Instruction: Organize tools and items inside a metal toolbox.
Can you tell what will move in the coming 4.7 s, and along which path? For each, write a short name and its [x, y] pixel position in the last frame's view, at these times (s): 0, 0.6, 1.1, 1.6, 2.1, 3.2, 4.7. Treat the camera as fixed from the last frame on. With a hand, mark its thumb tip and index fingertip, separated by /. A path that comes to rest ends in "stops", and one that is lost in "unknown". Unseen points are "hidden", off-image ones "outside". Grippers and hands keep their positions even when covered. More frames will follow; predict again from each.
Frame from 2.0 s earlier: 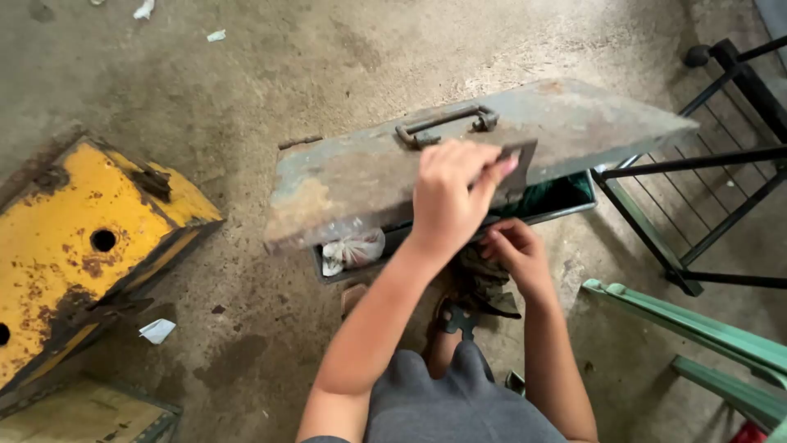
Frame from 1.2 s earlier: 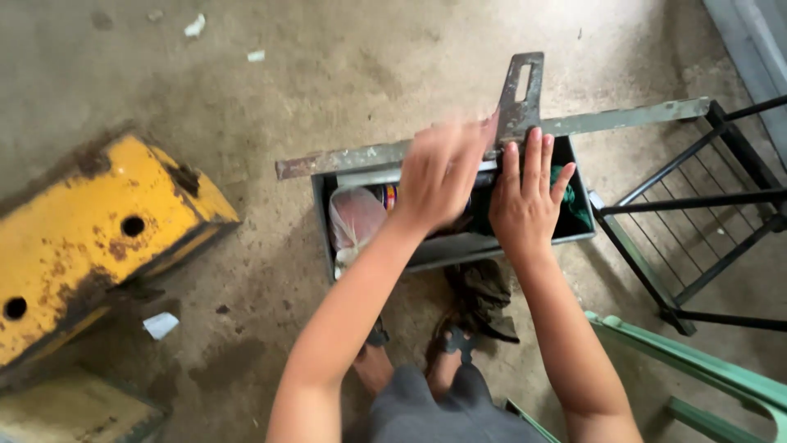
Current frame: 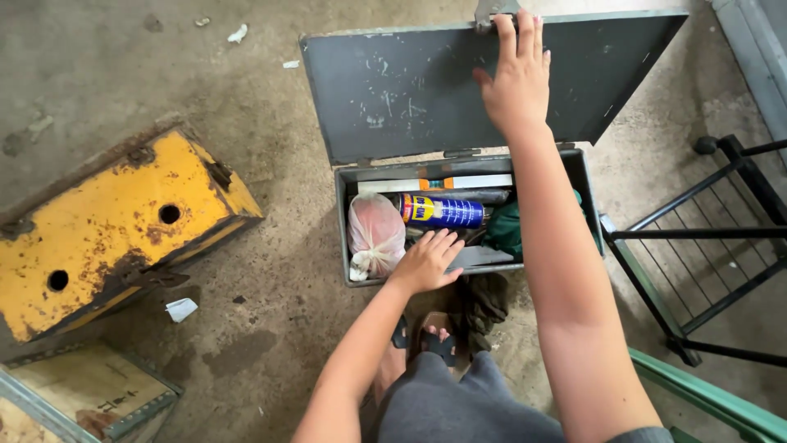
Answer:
gray metal toolbox lid: [473, 92] [466, 73] [471, 63] [477, 59] [481, 72] [476, 102] [469, 75]
dark olive rag: [484, 305] [484, 305] [484, 305] [484, 305] [484, 305] [484, 305] [493, 288]
left hand: [460, 270]/[460, 241] [453, 265]/[453, 254] [454, 252]/[456, 225] [455, 143]/[443, 101] [460, 146]/[442, 104] [457, 150]/[436, 123] [419, 204]/[414, 175]
right hand: [478, 74]/[499, 18] [468, 26]/outside [460, 11]/outside [469, 9]/outside [459, 23]/[472, 2] [450, 90]/[454, 66] [502, 282]/[519, 255]

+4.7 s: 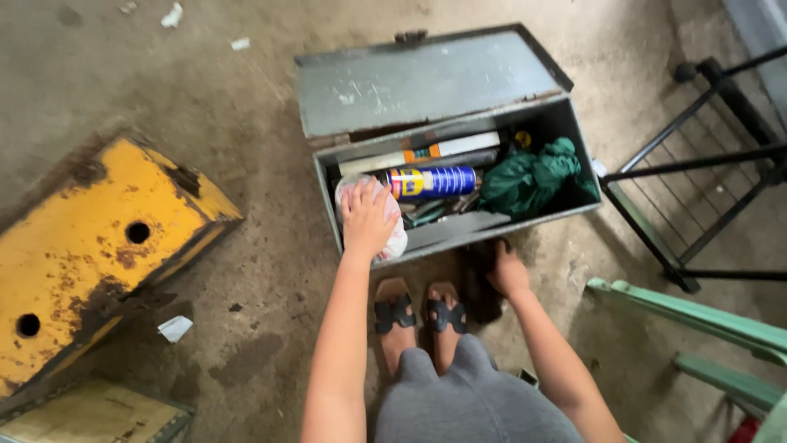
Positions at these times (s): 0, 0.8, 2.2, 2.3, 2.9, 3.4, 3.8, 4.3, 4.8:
dark olive rag: [483, 277] [538, 119] [402, 88] [333, 98] [525, 69] [319, 90] [510, 63] [308, 105] [516, 71]
left hand: [398, 215]/[388, 187] [342, 165]/[308, 145] [345, 172]/[303, 151] [345, 174]/[304, 154] [342, 176]/[301, 155] stops
right hand: [491, 270]/[503, 241] [562, 127]/[551, 79] [364, 112]/[370, 58] [323, 133]/[302, 85] [516, 65]/[527, 50] [319, 118]/[306, 81] [506, 76]/[519, 66] [319, 135]/[307, 103] [520, 84]/[531, 80]

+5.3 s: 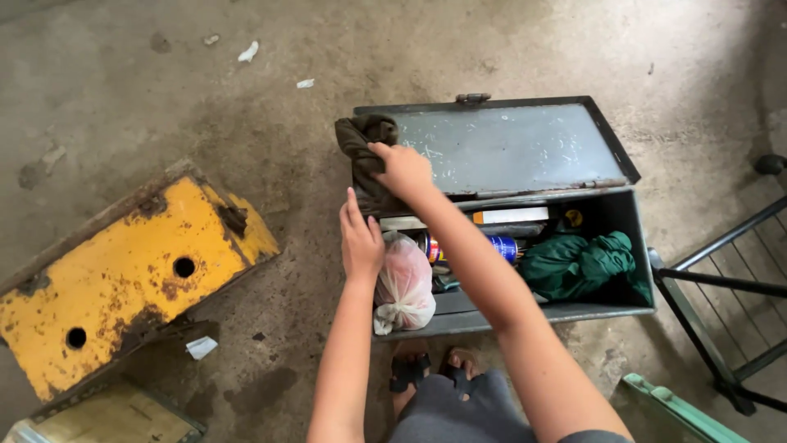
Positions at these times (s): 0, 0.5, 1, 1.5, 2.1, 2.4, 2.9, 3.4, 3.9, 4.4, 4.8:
dark olive rag: [371, 158] [573, 135] [405, 156] [556, 193] [551, 187] [512, 194] [512, 193] [455, 197] [549, 195] [530, 298] [442, 365]
left hand: [373, 217]/[347, 189] [373, 214]/[349, 187] [373, 213]/[347, 187] [371, 212]/[346, 184] [368, 214]/[344, 184] [368, 215]/[345, 183] [367, 213]/[343, 181] [362, 207]/[344, 181] [369, 202]/[344, 178] [359, 204]/[328, 186] [356, 206]/[330, 188]
right hand: [380, 178]/[373, 147] [572, 143]/[579, 139] [426, 168]/[414, 153] [562, 188]/[566, 157] [569, 210]/[566, 174] [493, 216]/[502, 175] [532, 222]/[522, 181] [436, 255]/[414, 214] [552, 231]/[541, 201] [570, 331]/[524, 290] [493, 375]/[463, 371]

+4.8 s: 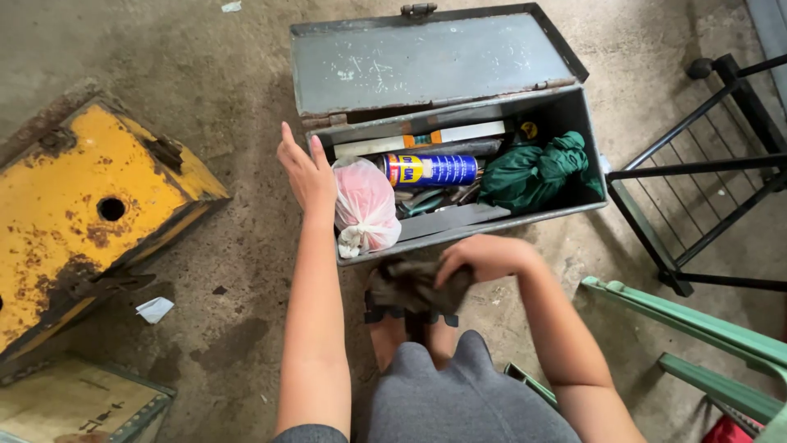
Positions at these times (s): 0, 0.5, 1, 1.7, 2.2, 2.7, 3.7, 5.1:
dark olive rag: [418, 287] [426, 275] [434, 254] stops
white plastic bag with pink contents: [364, 207] [364, 207] [360, 193] [362, 175] [301, 181] [251, 215] [291, 201] [291, 201]
blue WD-40 spray can: [429, 170] [429, 170] [429, 170] [429, 170] [429, 170] [429, 170] [430, 159] [233, 143]
left hand: [314, 139]/[283, 122] [316, 141]/[287, 126] [308, 148]/[285, 138] [385, 206]/[369, 159] [293, 191]/[295, 191] [236, 207]/[232, 207] [268, 185]/[230, 184] [264, 137]/[212, 129]
right hand: [467, 287]/[439, 288] [427, 274]/[411, 265] [371, 227]/[379, 218] [389, 200]/[392, 189] [330, 233]/[323, 219] [343, 199]/[341, 194] [421, 182]/[415, 141] [380, 216]/[368, 184]

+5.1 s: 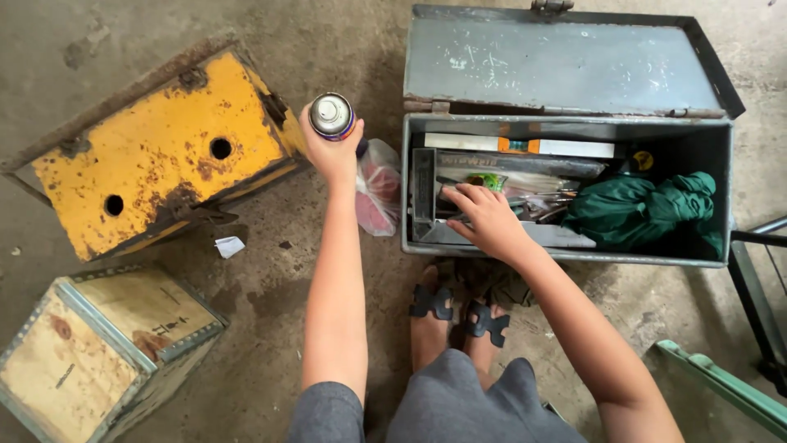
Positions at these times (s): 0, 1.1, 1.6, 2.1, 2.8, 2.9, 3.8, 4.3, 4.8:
blue WD-40 spray can: [333, 123] [404, 133] [460, 163] [458, 180] [463, 173] [465, 171] stops
left hand: [360, 122]/[317, 105] [365, 130]/[382, 86] [421, 135]/[448, 123] [429, 146]/[465, 149] [430, 146]/[460, 143] [434, 147]/[464, 143] [448, 151]/[459, 137] stops
right hand: [449, 224]/[446, 189] [470, 203]/[468, 183] [492, 208]/[490, 194] [488, 196]/[475, 200] [489, 192]/[476, 192] [490, 192]/[476, 191] [491, 193]/[478, 187] [470, 219]/[474, 191] [467, 221]/[472, 191]

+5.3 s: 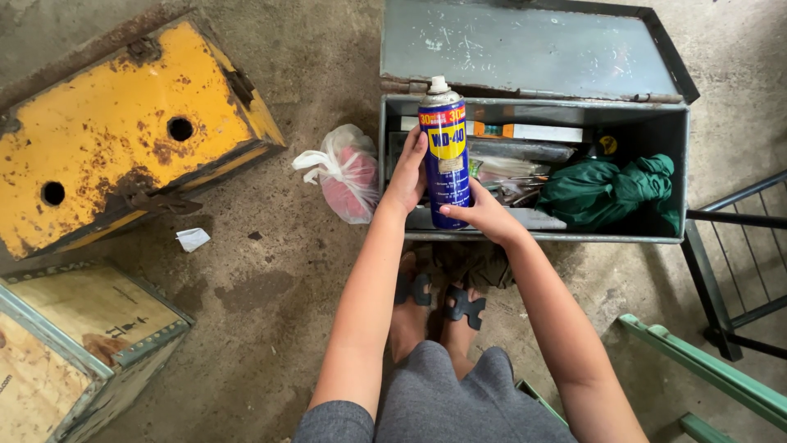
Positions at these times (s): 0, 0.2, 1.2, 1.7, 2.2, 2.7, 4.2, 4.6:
left hand: [421, 134]/[431, 121] [420, 134]/[431, 121] [422, 133]/[430, 121] [418, 133]/[434, 123] [421, 134]/[430, 124] [423, 136]/[427, 126] [418, 134]/[458, 144] [420, 133]/[458, 135]
right hand: [442, 209]/[444, 178] [441, 209]/[444, 180] [473, 172]/[449, 177] [476, 170]/[450, 176] [474, 172]/[449, 181] [477, 172]/[451, 180] [445, 217]/[442, 182] [446, 218]/[449, 172]

